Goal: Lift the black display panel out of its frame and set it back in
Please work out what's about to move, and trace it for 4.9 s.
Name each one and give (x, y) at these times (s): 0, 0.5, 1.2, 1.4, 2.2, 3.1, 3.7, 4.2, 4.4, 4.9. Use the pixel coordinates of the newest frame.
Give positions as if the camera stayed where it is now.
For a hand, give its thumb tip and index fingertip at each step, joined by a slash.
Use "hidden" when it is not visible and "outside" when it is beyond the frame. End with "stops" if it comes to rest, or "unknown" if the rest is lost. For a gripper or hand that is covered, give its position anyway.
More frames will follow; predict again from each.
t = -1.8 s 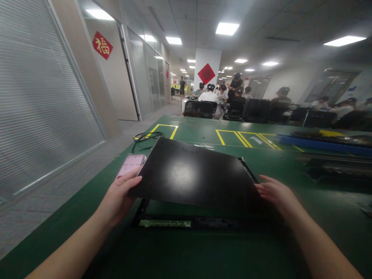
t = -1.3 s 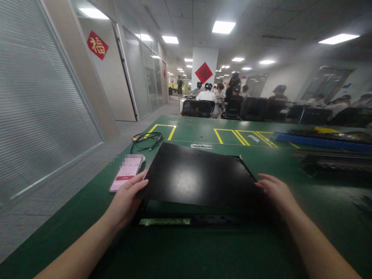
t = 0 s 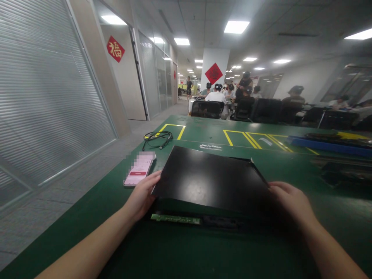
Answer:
left hand: (163, 177)/(167, 169) (163, 179)/(167, 168) (166, 180)/(167, 168) (165, 180)/(167, 168) (166, 181)/(167, 167) (167, 177)/(168, 169) (166, 187)/(167, 179) (165, 189)/(166, 181) stops

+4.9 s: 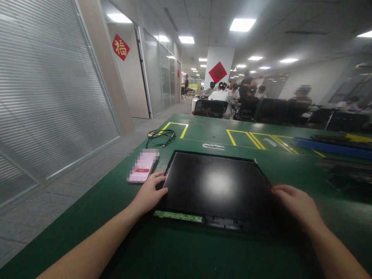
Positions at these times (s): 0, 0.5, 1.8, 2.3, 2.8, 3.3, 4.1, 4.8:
left hand: (167, 188)/(169, 180) (168, 189)/(171, 179) (166, 208)/(178, 194) (164, 207)/(180, 195) (164, 206)/(179, 200) (165, 205)/(179, 203) (166, 187)/(171, 180) (161, 184)/(170, 177)

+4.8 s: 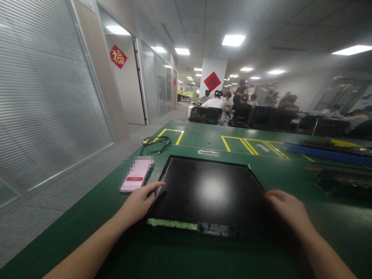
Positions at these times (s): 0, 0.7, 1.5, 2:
left hand: (155, 193)/(165, 185) (158, 187)/(155, 180) (161, 188)/(165, 181) (160, 187)/(164, 182)

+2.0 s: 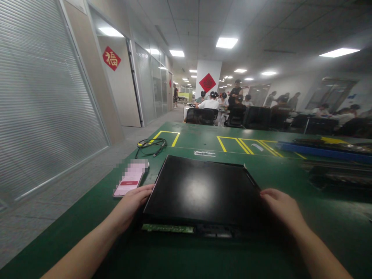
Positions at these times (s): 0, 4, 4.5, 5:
black display panel: (203, 188) (301, 183) (297, 184) (293, 184)
left hand: (155, 191)/(160, 186) (164, 239)/(176, 197) (163, 236)/(175, 201) (163, 236)/(175, 202)
right hand: (264, 194)/(260, 196) (310, 196)/(321, 198) unknown

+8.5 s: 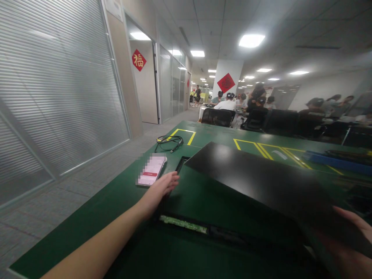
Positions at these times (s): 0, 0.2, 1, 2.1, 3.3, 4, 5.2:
black display panel: hidden (239, 191) (211, 181) (220, 188) (222, 190) (221, 189) (222, 196)
left hand: (176, 174)/(179, 175) (178, 178)/(182, 178) (165, 172)/(170, 161) (181, 185)/(182, 172) (181, 185)/(182, 172) (181, 185)/(181, 172) (177, 191)/(178, 181)

